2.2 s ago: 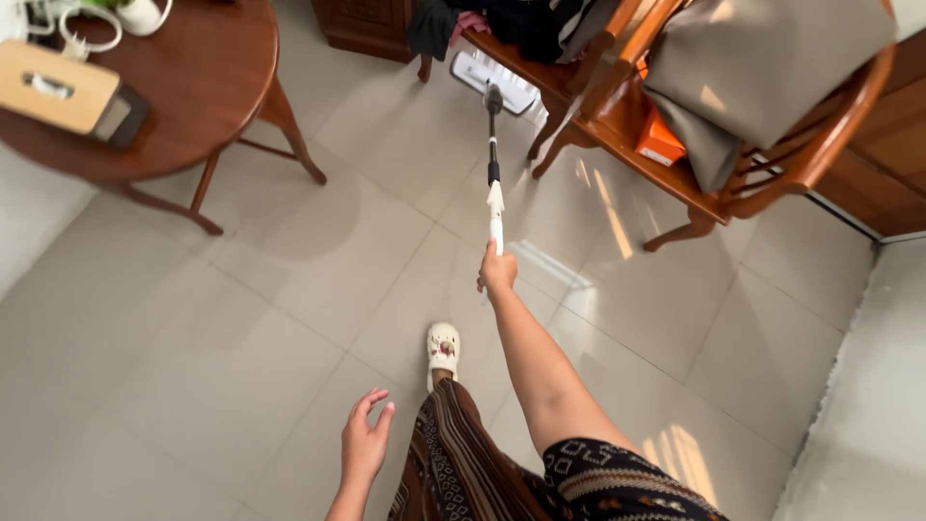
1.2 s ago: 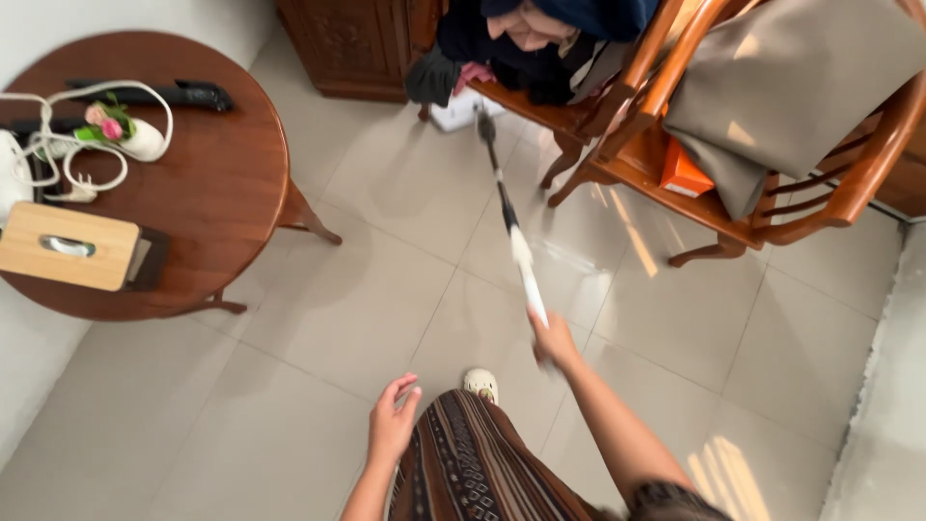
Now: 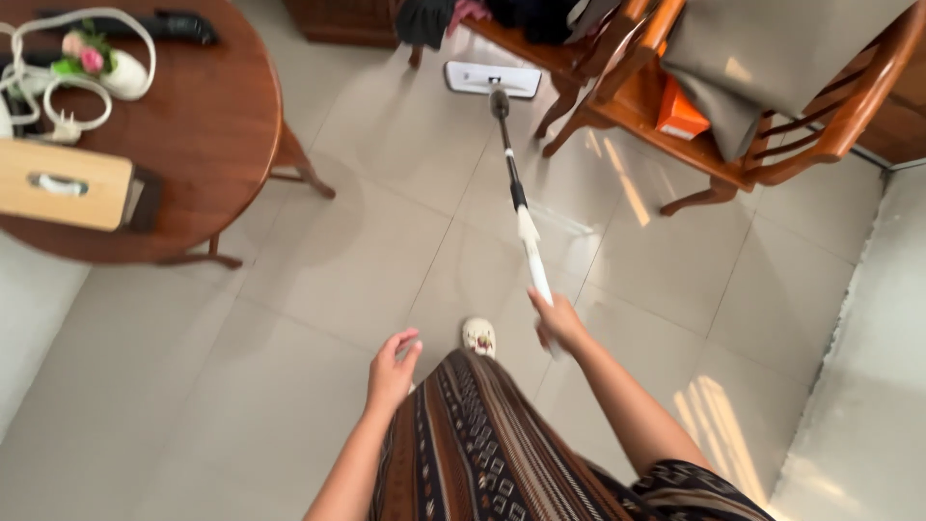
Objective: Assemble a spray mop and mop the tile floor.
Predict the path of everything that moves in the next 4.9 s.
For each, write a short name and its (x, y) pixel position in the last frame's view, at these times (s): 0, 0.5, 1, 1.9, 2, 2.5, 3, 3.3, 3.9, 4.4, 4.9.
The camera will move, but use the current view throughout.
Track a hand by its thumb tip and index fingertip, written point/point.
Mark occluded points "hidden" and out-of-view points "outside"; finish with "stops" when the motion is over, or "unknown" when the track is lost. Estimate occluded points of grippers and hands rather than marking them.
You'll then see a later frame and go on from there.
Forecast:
white flat spray mop: (514, 177) (439, 219) (346, 145) (519, 218) (531, 246) (387, 304) (173, 424) (212, 436) outside outside outside
grey translucent mop bottle: (499, 103) (380, 153) (291, 93) (419, 185) (428, 219) (292, 327) (92, 462) (121, 492) outside outside outside
left hand: (419, 346)/(415, 335) (419, 343)/(413, 333) (419, 355)/(411, 345) (576, 287)/(570, 253) (602, 291)/(609, 259) (475, 287)/(469, 280) (380, 415)/(338, 425) (376, 416)/(343, 419) (330, 484)/(320, 483) outside outside
right hand: (530, 289)/(539, 310) (546, 358)/(530, 334) (439, 248)/(428, 235) (690, 274)/(695, 279) (724, 312)/(723, 308) (554, 289)/(537, 275) (281, 389)/(300, 374) (341, 376)/(327, 360) (254, 477)/(249, 456) (194, 518)/(209, 491) outside

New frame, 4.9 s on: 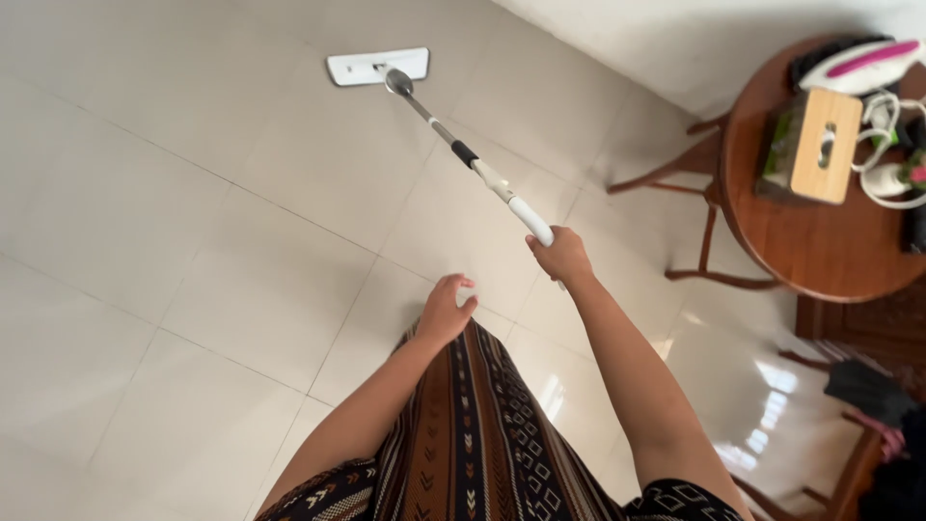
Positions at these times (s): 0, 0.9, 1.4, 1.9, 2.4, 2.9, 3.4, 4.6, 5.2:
white flat spray mop: (456, 145) (541, 433) (480, 180) (471, 330) (549, 205) (595, 161) (580, 234) (602, 169) (542, 171)
grey translucent mop bottle: (399, 82) (493, 335) (470, 118) (475, 223) (557, 124) (611, 80) (592, 149) (626, 98) (549, 97)
left hand: (476, 299)/(470, 288) (484, 448)/(486, 434) (351, 366)/(356, 352) (364, 339)/(370, 330) (386, 330)/(393, 325) (407, 279)/(410, 273) (407, 281)/(412, 277) (383, 284)/(387, 278) (366, 281)/(370, 277)
right hand: (527, 238)/(539, 249) outside (482, 269)/(500, 249) (450, 513)/(470, 493) (534, 322)/(550, 311) (573, 263)/(586, 256) (560, 373)/(576, 363) (569, 263)/(582, 254) (523, 288)/(546, 274)

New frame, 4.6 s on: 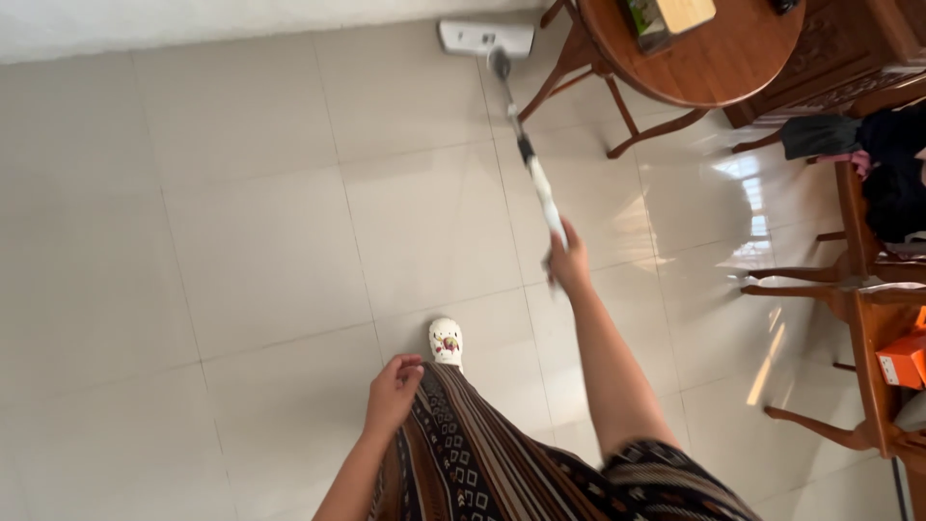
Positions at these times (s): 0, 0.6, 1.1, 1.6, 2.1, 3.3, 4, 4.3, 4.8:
white flat spray mop: (521, 136) (478, 178) (496, 222) (497, 258) (397, 86) (366, 262) (463, 408) outside (458, 345)
grey translucent mop bottle: (499, 64) (438, 114) (444, 155) (426, 223) (351, 86) (303, 217) (408, 336) (485, 480) (438, 271)
left hand: (418, 368)/(417, 359) (403, 377)/(403, 369) (401, 391)/(400, 381) (429, 389)/(429, 378) (379, 405)/(378, 395) (377, 444)/(380, 433) (424, 505)/(424, 493) outside outside/(365, 508)
right hand: (552, 233)/(556, 217) (536, 287)/(544, 260) (578, 332)/(578, 308) (643, 328)/(628, 316) (482, 54)/(476, 68) (461, 344)/(458, 324) outside/(536, 512) outside (479, 459)/(490, 438)

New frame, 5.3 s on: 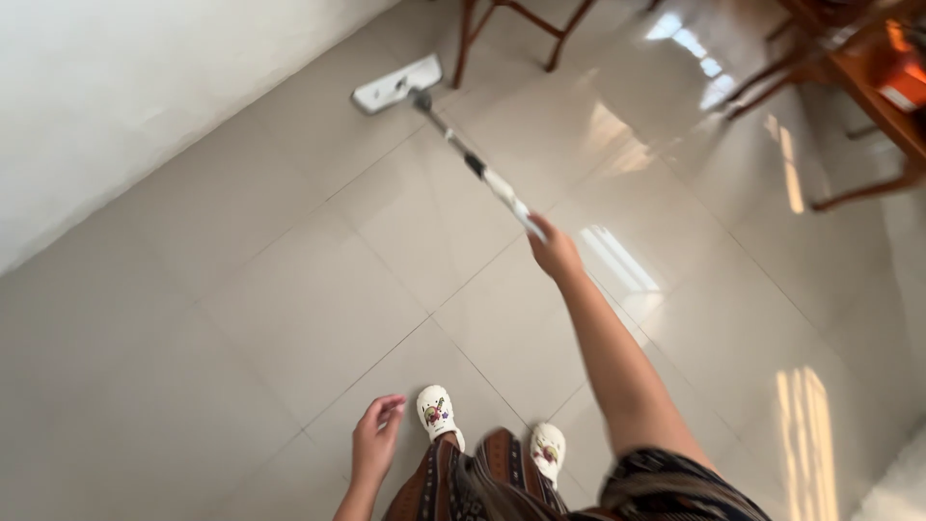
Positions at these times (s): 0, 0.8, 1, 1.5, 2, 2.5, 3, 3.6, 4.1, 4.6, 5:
white flat spray mop: (467, 156) (608, 211) (590, 122) (567, 62) (577, 95) (605, 187) (669, 231) (687, 4) (701, 7) (674, 157) (668, 289)
grey translucent mop bottle: (421, 100) (556, 136) (543, 51) outside (552, 9) (571, 104) (638, 153) outside outside (680, 83) (662, 206)
left hand: (400, 404)/(403, 397) (495, 341)/(496, 336) (487, 306)/(487, 303) (543, 236)/(542, 236) (517, 260)/(516, 258) (506, 302)/(504, 298) (546, 308)/(548, 301) (602, 187)/(601, 186) (592, 179)/(590, 179) (593, 230)/(591, 227) (558, 304)/(560, 300)
right hand: (527, 232)/(529, 212) (687, 333)/(684, 305) (649, 222)/(647, 198) (604, 156)/(604, 133) (606, 197)/(611, 175) (652, 299)/(659, 273) (716, 350)/(733, 329) (734, 86)/(726, 73) (727, 90)/(735, 76) (668, 255)/(681, 244) (697, 433)/(703, 420)

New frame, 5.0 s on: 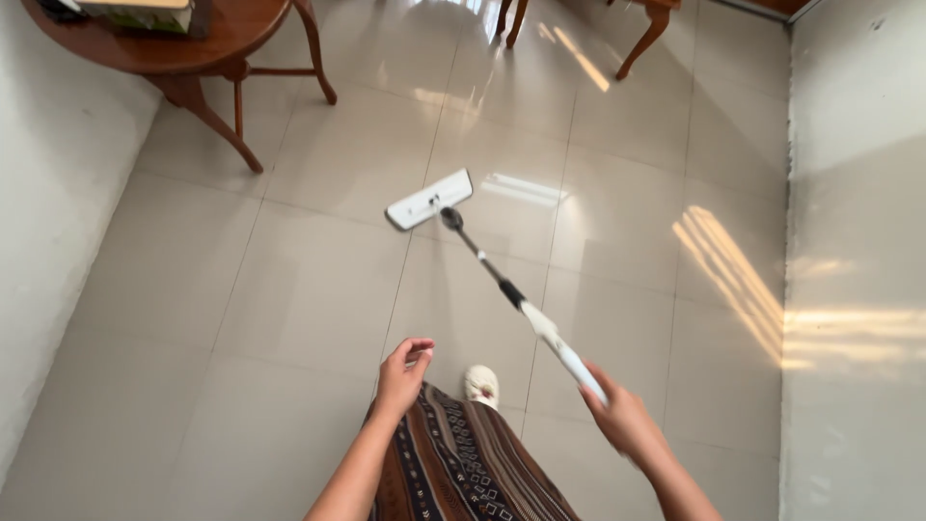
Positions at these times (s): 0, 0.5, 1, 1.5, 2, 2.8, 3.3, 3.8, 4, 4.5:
white flat spray mop: (501, 281) (471, 160) (591, 352) (512, 170) outside (489, 34) (481, 72) (525, 215) (552, 297) (524, 181)
grey translucent mop bottle: (451, 219) (436, 109) (519, 265) (471, 111) outside outside (468, 12) (499, 153) (516, 232) (510, 138)
left hand: (429, 348)/(430, 342) (445, 385)/(446, 378) (510, 342)/(511, 336) (474, 283)/(475, 280) (446, 225)/(446, 224) (438, 217)/(440, 216) (416, 227)/(417, 224) (462, 277)/(466, 271) (479, 314)/(483, 306) (445, 340)/(449, 332)
right hand: (581, 390)/(587, 367) (519, 226)/(522, 211) (717, 500)/(719, 475) (573, 265)/(571, 243) (519, 37)/(519, 16) (481, 115)/(497, 95) (495, 152)/(504, 126) (564, 314)/(570, 285) (616, 417)/(619, 376) (551, 252)/(552, 246)

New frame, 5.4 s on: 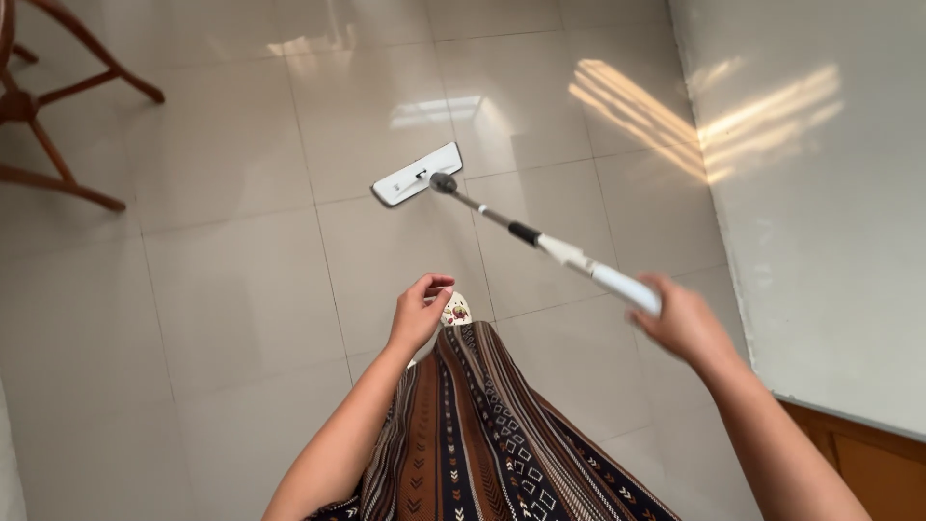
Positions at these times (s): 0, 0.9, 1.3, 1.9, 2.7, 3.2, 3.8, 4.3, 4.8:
white flat spray mop: (509, 226) (520, 203) (538, 237) (528, 250) (531, 267) (488, 267) (435, 235) (509, 240) (507, 239)
grey translucent mop bottle: (443, 182) (441, 184) (450, 193) (452, 199) (401, 177) (274, 189) (212, 183) (355, 164) (372, 202)
left hand: (448, 289)/(449, 282) (403, 334)/(404, 325) (416, 320)/(417, 312) (443, 301)/(444, 294) (438, 273)/(436, 267) (286, 185)/(271, 215) (236, 165)/(227, 173) (401, 186)/(370, 164) (405, 227)/(367, 190)
right hand: (629, 316)/(639, 281) (580, 214)/(581, 202) (595, 269)/(600, 259) (639, 337)/(629, 329) (630, 345)/(637, 337) (676, 353)/(681, 341) (656, 309)/(669, 303) (692, 376)/(702, 365) (617, 368)/(626, 359)

